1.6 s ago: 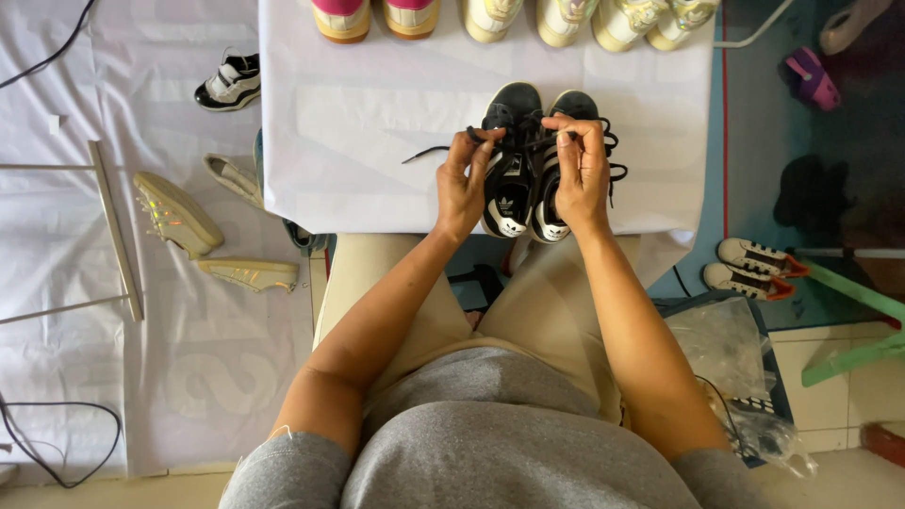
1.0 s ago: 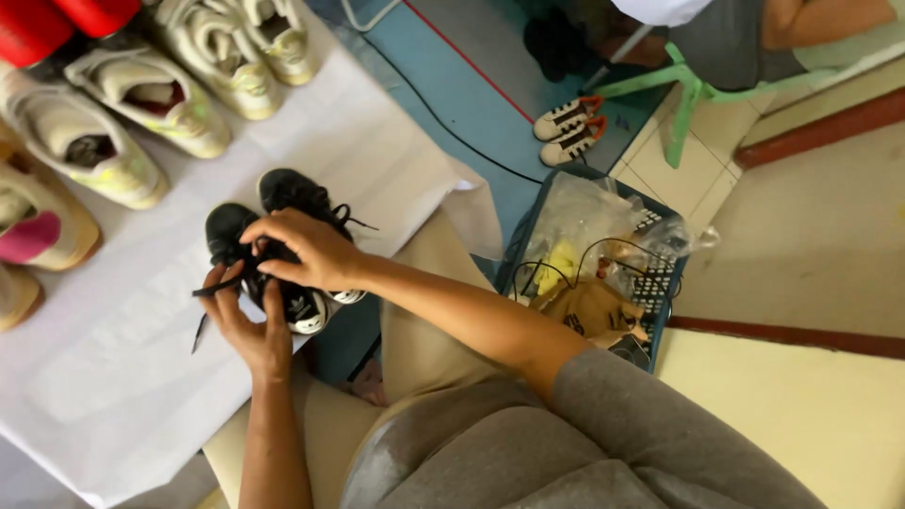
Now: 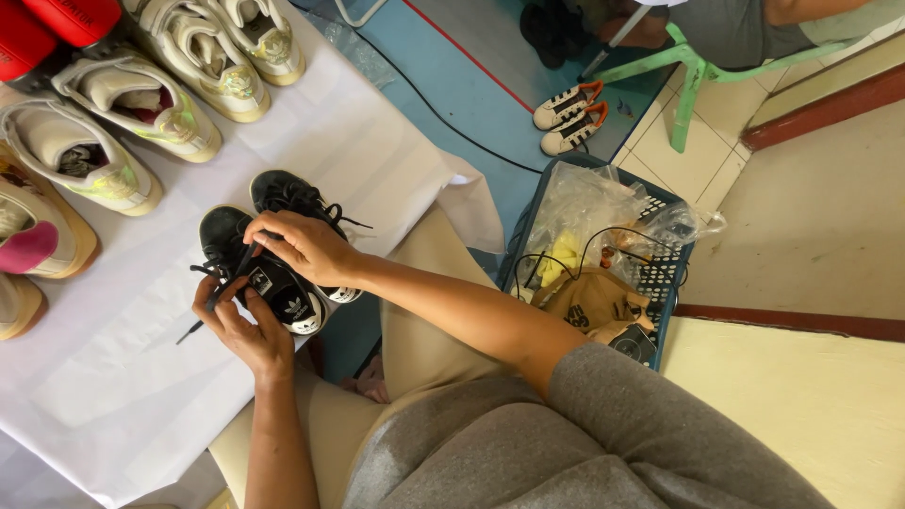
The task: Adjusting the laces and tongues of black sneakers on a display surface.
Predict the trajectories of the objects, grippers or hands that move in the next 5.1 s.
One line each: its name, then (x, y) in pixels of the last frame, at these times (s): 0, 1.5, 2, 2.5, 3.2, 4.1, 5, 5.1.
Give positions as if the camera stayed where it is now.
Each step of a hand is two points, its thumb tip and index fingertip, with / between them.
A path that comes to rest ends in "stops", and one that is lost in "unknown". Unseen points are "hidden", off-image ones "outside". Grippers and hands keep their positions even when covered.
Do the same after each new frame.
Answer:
black sneaker with white stripes: (262, 271) (243, 261) (243, 260) (251, 260) (233, 270) (239, 260) (247, 258) (247, 258)
left hand: (247, 289)/(248, 283) (253, 264)/(248, 261) (207, 277)/(230, 269) (242, 303)/(233, 291) (258, 299)/(248, 294) (329, 289)/(272, 264) (334, 287)/(290, 268) (333, 286)/(291, 270)
right hand: (261, 238)/(246, 241) (272, 257)/(226, 226) (274, 255)/(229, 227) (292, 244)/(236, 201) (294, 244)/(236, 205) (289, 246)/(237, 205) (287, 232)/(248, 198) (279, 235)/(242, 201)

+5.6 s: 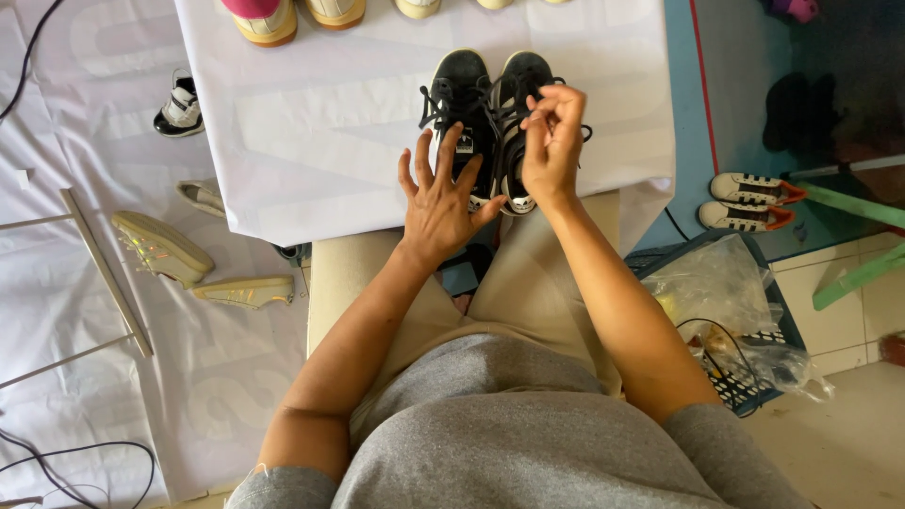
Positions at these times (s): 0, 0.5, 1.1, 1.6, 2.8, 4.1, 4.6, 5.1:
left hand: (509, 199)/(474, 157) (509, 200)/(475, 159) (434, 138)/(429, 129) (428, 90)/(433, 86) (398, 102)/(385, 92) (453, 149)/(435, 104) (449, 150)/(444, 113) (448, 150)/(442, 110)
right hand: (535, 117)/(543, 91) (504, 133)/(498, 112) (502, 118)/(506, 117) (528, 108)/(527, 113) (507, 124)/(501, 118) (502, 125)/(493, 104) (509, 115)/(506, 111) (533, 113)/(526, 108)

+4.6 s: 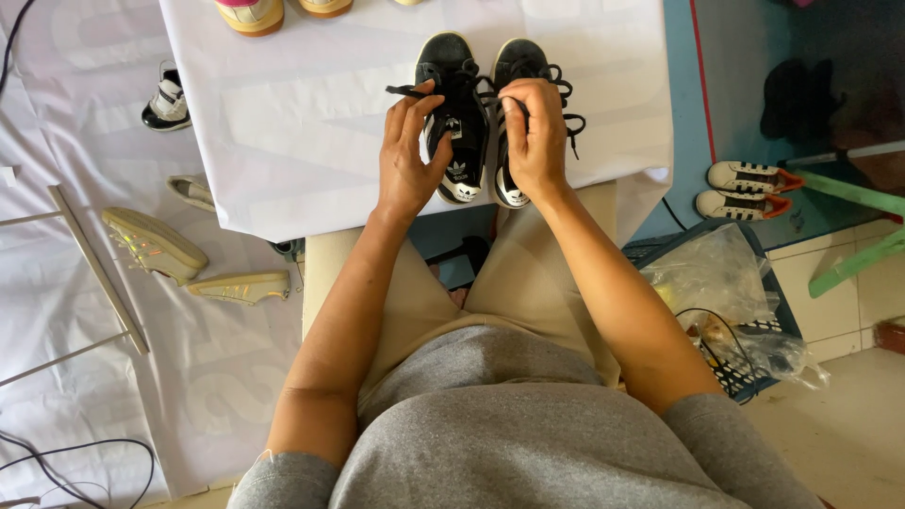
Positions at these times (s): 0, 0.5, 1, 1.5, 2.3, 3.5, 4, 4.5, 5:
right hand: (507, 102)/(503, 98) (531, 100)/(524, 95) (521, 105)/(514, 106) (494, 115)/(493, 98) (492, 125)/(478, 107) (490, 127)/(479, 115) (498, 135)/(487, 132) (519, 137)/(513, 141) (526, 132)/(524, 135)

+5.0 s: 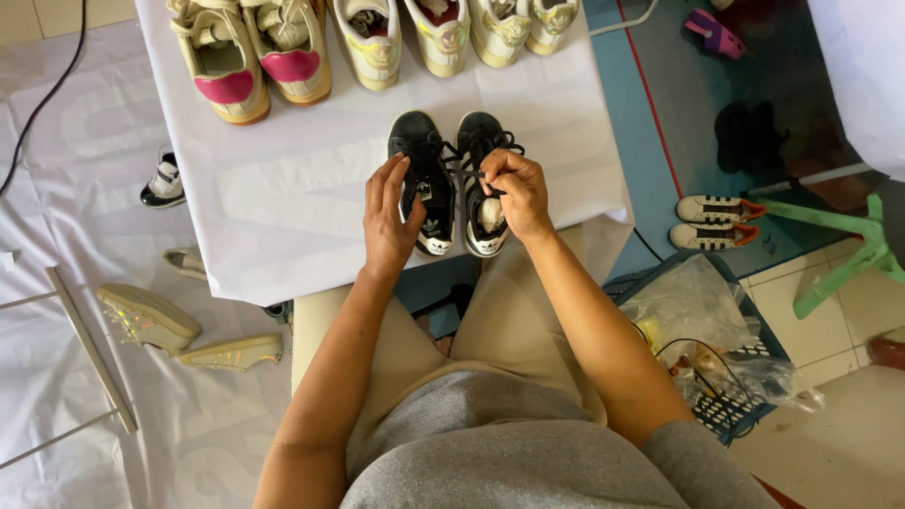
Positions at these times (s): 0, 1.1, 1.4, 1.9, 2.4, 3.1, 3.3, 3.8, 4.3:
left hand: (417, 195)/(409, 158) (411, 211)/(412, 182) (404, 212)/(412, 191) (405, 208)/(402, 202) (419, 205)/(419, 208) (412, 213)/(418, 211) (410, 215)/(416, 211) (406, 218)/(410, 202) (402, 223)/(419, 195)
right hand: (490, 180)/(489, 182) (424, 219)/(411, 188) (416, 208)/(416, 210) (420, 205)/(418, 206) (427, 236)/(422, 209) (417, 238)/(426, 226) (409, 242)/(420, 226) (413, 246)/(424, 230) (414, 250)/(424, 235)

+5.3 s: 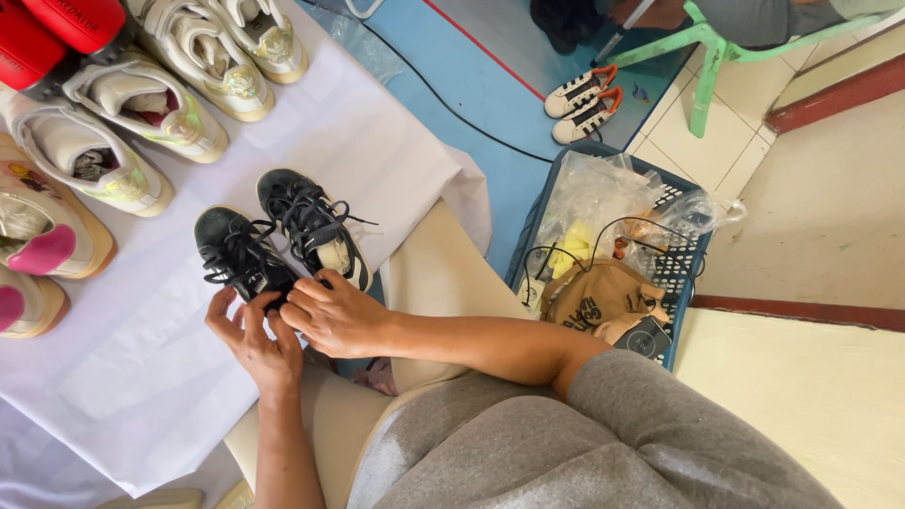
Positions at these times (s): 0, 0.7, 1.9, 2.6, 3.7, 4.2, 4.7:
left hand: (272, 311)/(278, 297) (269, 312)/(273, 290) (262, 309)/(266, 284) (261, 308)/(263, 279) (264, 304)/(255, 277) (282, 299)/(272, 297) (333, 284)/(309, 285)
right hand: (302, 327)/(293, 313) (301, 327)/(293, 312) (303, 329)/(295, 314) (304, 328)/(295, 312) (306, 333)/(293, 313) (352, 269)/(345, 226) (372, 271)/(344, 237)

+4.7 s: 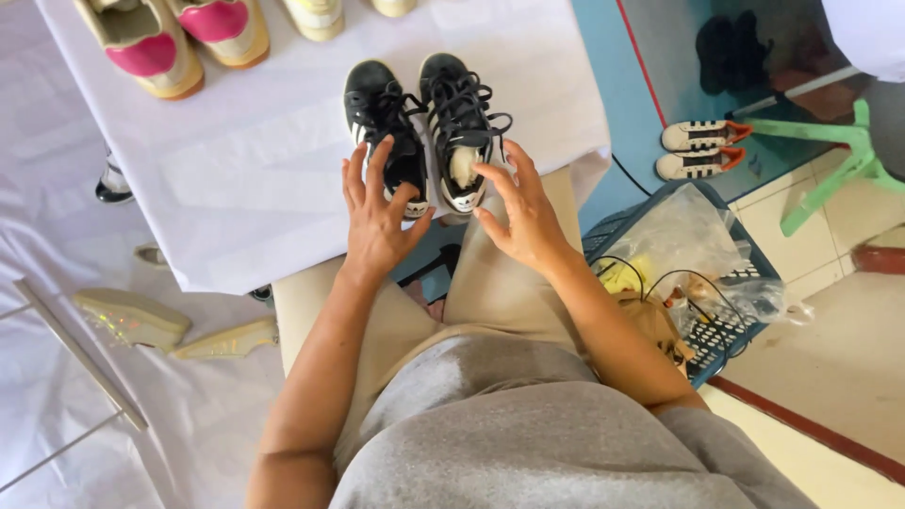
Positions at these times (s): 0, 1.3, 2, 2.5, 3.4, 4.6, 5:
black sneaker with white stripes: (386, 137) (327, 143) stops
black sneaker with paper stuffing: (460, 134) (428, 160) (426, 164) (427, 167) (434, 174) (428, 185) (431, 184)
left hand: (431, 205)/(413, 194) (432, 184)/(434, 179) (388, 180)/(403, 165) (424, 189)/(422, 163) (418, 211)/(418, 199) (422, 211)/(416, 187) (413, 213)/(429, 193)
right hand: (478, 211)/(475, 166) (451, 233)/(462, 215) (445, 236)/(455, 214) (442, 242)/(456, 219) (425, 225)/(434, 177) (455, 200)/(458, 183) (467, 192)/(467, 191)

